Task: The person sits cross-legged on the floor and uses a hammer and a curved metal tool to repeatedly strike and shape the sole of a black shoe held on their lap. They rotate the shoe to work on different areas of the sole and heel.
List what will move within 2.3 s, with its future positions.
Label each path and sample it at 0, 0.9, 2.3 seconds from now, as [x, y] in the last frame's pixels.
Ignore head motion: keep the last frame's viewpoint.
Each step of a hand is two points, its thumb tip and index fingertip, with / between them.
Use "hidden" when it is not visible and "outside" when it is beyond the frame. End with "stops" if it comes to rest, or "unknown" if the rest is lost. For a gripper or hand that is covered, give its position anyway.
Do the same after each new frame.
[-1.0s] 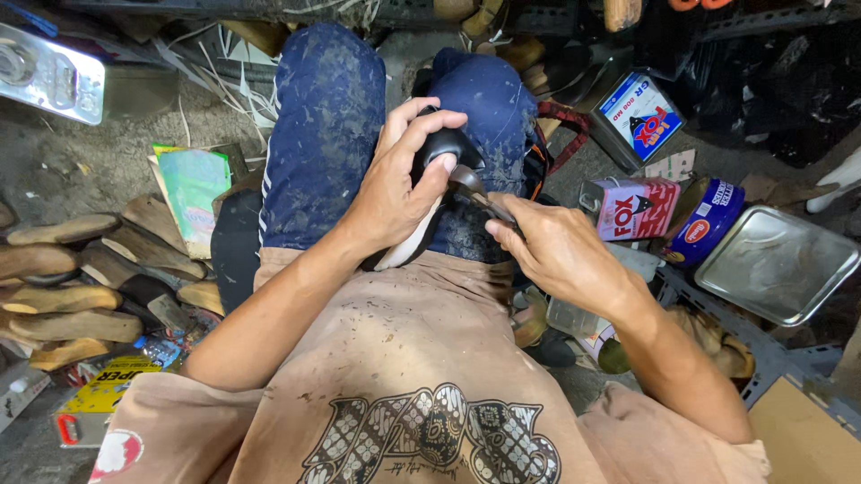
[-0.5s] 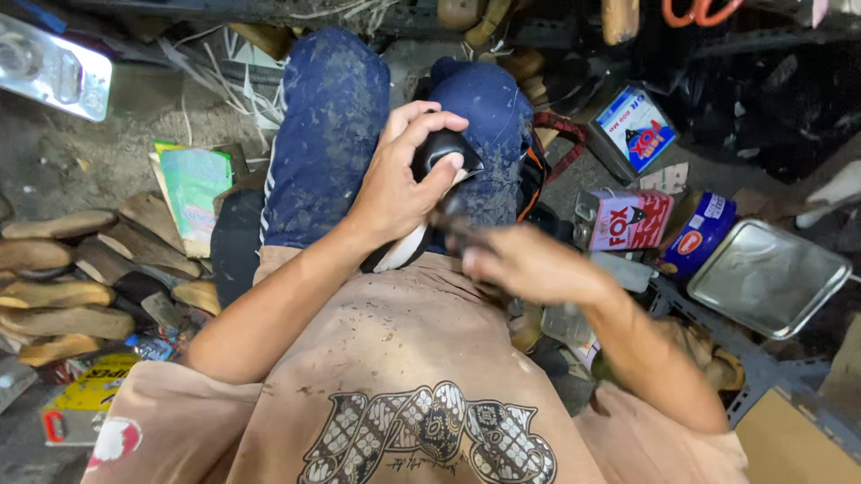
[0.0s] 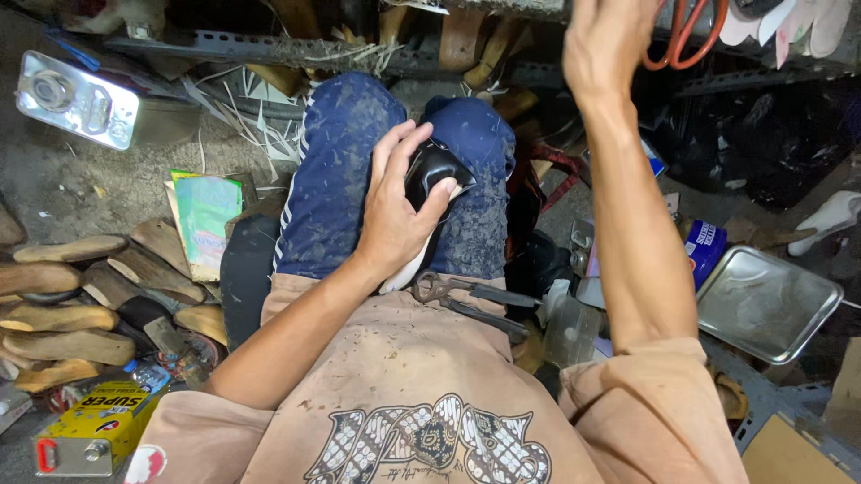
black shoe with white sole: [422, 208] [406, 222] [388, 221]
cobbler's hammer with wooden handle: [564, 125] [506, 209] [596, 220]
left hand: [448, 183]/[429, 132] [430, 178]/[388, 116] [455, 197]/[435, 111]

